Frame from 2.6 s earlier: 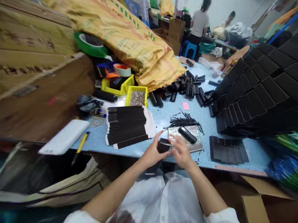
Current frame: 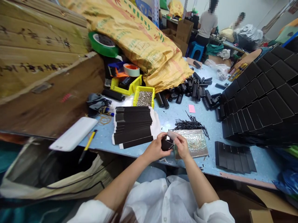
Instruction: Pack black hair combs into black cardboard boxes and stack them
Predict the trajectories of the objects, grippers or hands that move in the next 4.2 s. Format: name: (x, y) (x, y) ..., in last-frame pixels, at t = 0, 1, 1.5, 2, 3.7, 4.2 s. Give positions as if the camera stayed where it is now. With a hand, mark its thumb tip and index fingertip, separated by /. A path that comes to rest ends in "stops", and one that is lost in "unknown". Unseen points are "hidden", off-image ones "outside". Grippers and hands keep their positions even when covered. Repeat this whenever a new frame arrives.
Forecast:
black cardboard box: (167, 143) (171, 146) (232, 153) hidden hidden hidden
black folding hair comb: hidden hidden hidden (204, 109) (188, 142) (199, 138)
left hand: (170, 149)/(167, 134) (174, 143)/(169, 127) (143, 98)/(141, 96) (146, 98)/(144, 100) (150, 96)/(150, 96) (182, 142)/(181, 139)
right hand: (173, 138)/(169, 133) (167, 156)/(178, 135) (225, 140)/(233, 135) (206, 114)/(207, 111) (192, 146)/(191, 139) (211, 130)/(210, 127)

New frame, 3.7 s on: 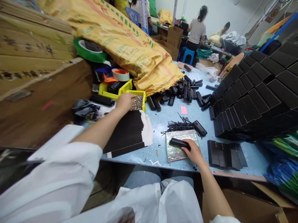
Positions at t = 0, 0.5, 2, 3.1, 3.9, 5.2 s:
black cardboard box: hidden (128, 147) (132, 147) (135, 162) (160, 156) (152, 161)
black folding hair comb: (180, 144) (188, 138) (190, 144) stops
left hand: (140, 100)/(141, 100) (173, 143)/(172, 141) (134, 149)/(133, 139) (148, 150)/(150, 149) (167, 165)/(165, 152) (159, 143)/(155, 131)
right hand: (184, 147)/(183, 141) (199, 129)/(198, 126) (186, 140)/(188, 137) (171, 149)/(169, 143) (172, 146)/(167, 145) (192, 149)/(184, 146)

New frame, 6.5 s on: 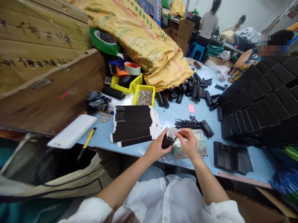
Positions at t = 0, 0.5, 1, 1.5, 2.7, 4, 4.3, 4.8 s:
black cardboard box: (168, 139) (168, 142) (204, 147) (229, 156) stops
black cardboard box: (135, 141) (135, 141) (135, 141) (145, 135) (173, 155) (159, 146) (161, 138) (166, 143)
black folding hair comb: (206, 129) (206, 129) (206, 129) (206, 129) (206, 129) (161, 144) hidden hidden
left hand: (171, 147)/(167, 128) (172, 147)/(167, 126) (166, 141)/(165, 128) (151, 140)/(150, 139) (177, 161)/(174, 136) (162, 151)/(155, 135) (164, 146)/(159, 132) (168, 148)/(169, 136)
right hand: (179, 134)/(180, 130) (171, 140)/(168, 135) (198, 153)/(209, 140) (189, 145)/(187, 138) (178, 152)/(172, 142) (170, 133)/(167, 127) (179, 114)/(178, 115) (174, 137)/(174, 130)

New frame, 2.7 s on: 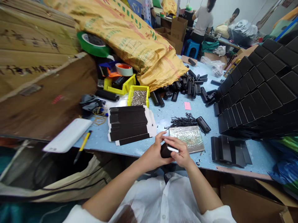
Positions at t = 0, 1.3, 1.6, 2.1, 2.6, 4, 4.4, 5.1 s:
black cardboard box: (166, 151) (154, 144) (155, 136) (160, 140) (162, 138) hidden hidden hidden
black folding hair comb: (203, 125) (157, 142) hidden hidden hidden hidden hidden hidden
black folding hair comb: hidden hidden hidden hidden hidden (202, 124) (197, 136) (192, 138)
left hand: (172, 157)/(168, 133) (157, 149)/(150, 133) (160, 143)/(154, 130) (164, 145)/(164, 134) (167, 142)/(159, 123) (142, 95)/(142, 96) (175, 135)/(174, 135) (179, 143)/(171, 142)
right hand: (171, 148)/(165, 139) (164, 130)/(160, 125) (174, 112)/(173, 113) (168, 134)/(168, 127) (160, 144)/(160, 131) (202, 127)/(201, 122) (205, 132)/(203, 130) (203, 131)/(201, 132)

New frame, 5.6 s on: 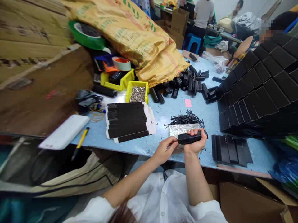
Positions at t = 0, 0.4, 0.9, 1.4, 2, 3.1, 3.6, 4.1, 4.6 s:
black cardboard box: (133, 136) (133, 136) (133, 136) (133, 136) (133, 136) (133, 136) (139, 131) (154, 145) (161, 146)
black folding hair comb: (191, 138) (189, 134) (192, 142) (188, 143) (194, 137) (197, 142) (195, 134) (193, 137) (193, 137)
left hand: (178, 142)/(177, 144) (138, 109)/(140, 111) (138, 97)/(138, 98) (137, 91)/(138, 88) (177, 139)/(178, 139) (160, 138)/(158, 132) (143, 137)/(142, 135) (157, 156)/(157, 135) (168, 152)/(161, 125)
right hand: (202, 131)/(200, 131) (197, 128)/(195, 128) (198, 134)/(197, 135) (185, 140)/(187, 139) (203, 130)/(202, 130) (190, 135)/(190, 135) (191, 131)/(195, 124) (165, 146)/(166, 148) (163, 141)/(159, 135)

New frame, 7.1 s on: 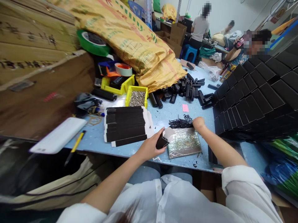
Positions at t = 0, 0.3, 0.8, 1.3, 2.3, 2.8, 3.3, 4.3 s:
black cardboard box: (163, 139) (161, 140) (164, 142) (164, 139) (220, 151) hidden hidden hidden
black folding hair comb: hidden hidden hidden hidden hidden (204, 108) (185, 134) (184, 138)
left hand: (164, 146)/(164, 128) (164, 146)/(162, 127) (165, 148)/(166, 137) (168, 143)/(161, 125) (144, 132)/(142, 127) (133, 102)/(134, 99) (141, 96)/(141, 96) (172, 144)/(168, 143)
right hand: (191, 125)/(192, 123) (197, 123)/(196, 121) (170, 137)/(168, 129) (159, 152)/(167, 131) (219, 136)/(219, 131) (203, 110)/(204, 107) (190, 135)/(189, 129) (192, 132)/(191, 132)

